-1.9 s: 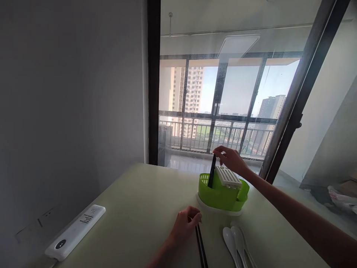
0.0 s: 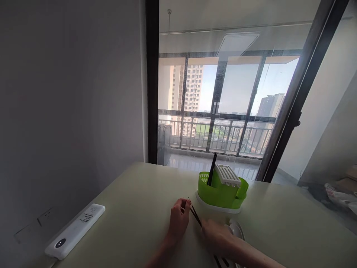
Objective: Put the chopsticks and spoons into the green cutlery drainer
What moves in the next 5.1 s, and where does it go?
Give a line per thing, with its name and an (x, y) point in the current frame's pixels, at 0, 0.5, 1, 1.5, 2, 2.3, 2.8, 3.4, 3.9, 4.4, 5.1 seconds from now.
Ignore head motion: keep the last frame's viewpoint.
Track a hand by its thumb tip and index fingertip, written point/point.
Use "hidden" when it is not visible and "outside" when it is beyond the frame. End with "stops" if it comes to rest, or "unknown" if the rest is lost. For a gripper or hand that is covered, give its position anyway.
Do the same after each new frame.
pair of black chopsticks: (198, 223) (195, 207) (199, 200) (206, 202) (209, 208) (210, 208) (213, 199) (214, 162) (208, 169) (211, 170) hidden
white plastic spoon: (229, 241) (229, 241) (229, 241) (229, 241) (229, 241) (229, 241) (229, 241) (229, 241) (229, 241) (229, 241) (232, 249)
left hand: (189, 200)/(191, 205) (189, 198)/(198, 206) (192, 200)/(205, 213) (206, 217)/(211, 222) (209, 222)/(211, 226) (208, 223)/(211, 225) (209, 226)/(208, 222) (199, 206)/(203, 210) (200, 207)/(203, 213) stops

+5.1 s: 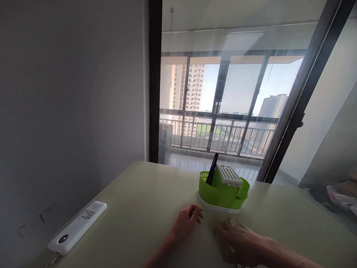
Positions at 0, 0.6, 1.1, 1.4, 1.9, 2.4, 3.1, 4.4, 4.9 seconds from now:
white plastic spoon: (233, 249) (235, 255) (221, 255) (214, 237) (219, 166) (215, 176) (204, 176) (202, 172) (201, 172)
left hand: (201, 207)/(203, 214) (200, 207)/(204, 214) (199, 206)/(203, 215) (200, 206)/(204, 217) (200, 206)/(203, 216) (200, 207)/(204, 217) (201, 208)/(205, 219) stops
right hand: (233, 259)/(223, 245) (232, 234)/(230, 237) (219, 241)/(222, 248) (208, 216)/(213, 225) (227, 163)/(224, 161) (223, 177)/(216, 174) (208, 180)/(205, 180) (204, 176)/(203, 171) (241, 234)/(229, 221)

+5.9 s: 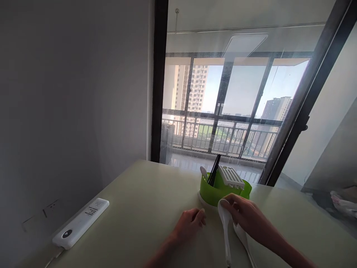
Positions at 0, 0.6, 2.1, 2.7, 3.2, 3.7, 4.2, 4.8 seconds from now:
white plastic spoon: (225, 220) (220, 170) (208, 176) (208, 172) stops
white plastic spoon: (242, 237) (242, 237) (242, 237) (242, 237) (242, 237) hidden hidden (210, 227)
left hand: (204, 210)/(207, 223) (204, 211)/(207, 223) (204, 210)/(208, 223) (205, 211)/(209, 223) (204, 213)/(208, 223) (204, 212)/(208, 223) (204, 214)/(205, 217) (200, 204)/(204, 214)
right hand: (223, 202)/(225, 211) (226, 164)/(227, 163) (208, 179)/(209, 180) (216, 192)/(213, 194) (247, 237)/(236, 220) unknown

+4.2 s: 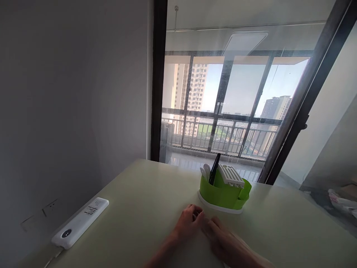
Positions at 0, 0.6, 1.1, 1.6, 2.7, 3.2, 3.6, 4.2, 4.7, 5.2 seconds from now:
white plastic spoon: hidden (209, 225) (218, 194) (219, 164) (208, 170) (207, 171) hidden hidden hidden hidden
left hand: (204, 213)/(204, 215) (199, 202)/(203, 212) (194, 198)/(202, 211) (195, 199)/(203, 214) (198, 202)/(205, 220) stops
right hand: (219, 243)/(205, 235) (214, 235)/(208, 217) (215, 190)/(212, 188) (220, 158)/(219, 157) (207, 180)/(207, 182) (216, 187)/(212, 173) (226, 188)/(224, 170) (249, 187)/(250, 170) (259, 187)/(259, 171) (224, 212)/(219, 200)

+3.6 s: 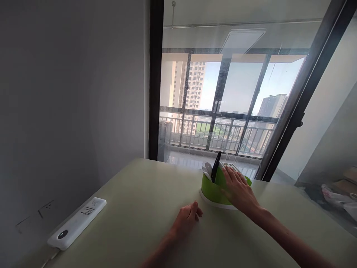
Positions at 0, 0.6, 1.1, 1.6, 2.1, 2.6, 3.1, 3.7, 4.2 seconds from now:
left hand: (196, 200)/(203, 218) (197, 200)/(203, 217) (197, 201)/(203, 217) (197, 201)/(202, 217) (199, 202)/(202, 216) (201, 204)/(203, 216) stops
right hand: (223, 186)/(222, 168) (246, 184)/(247, 168) (256, 184)/(256, 169) (222, 209)/(217, 198) (206, 219)/(201, 208) stops

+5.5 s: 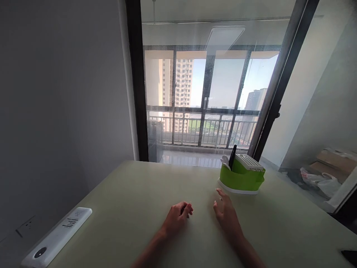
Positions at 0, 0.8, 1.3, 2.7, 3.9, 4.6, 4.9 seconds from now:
right hand: (215, 202)/(216, 190) (231, 184)/(240, 171) (230, 188)/(238, 174) (222, 189)/(227, 178) (189, 205)/(193, 192) (222, 213)/(222, 202) (221, 217)/(220, 201)

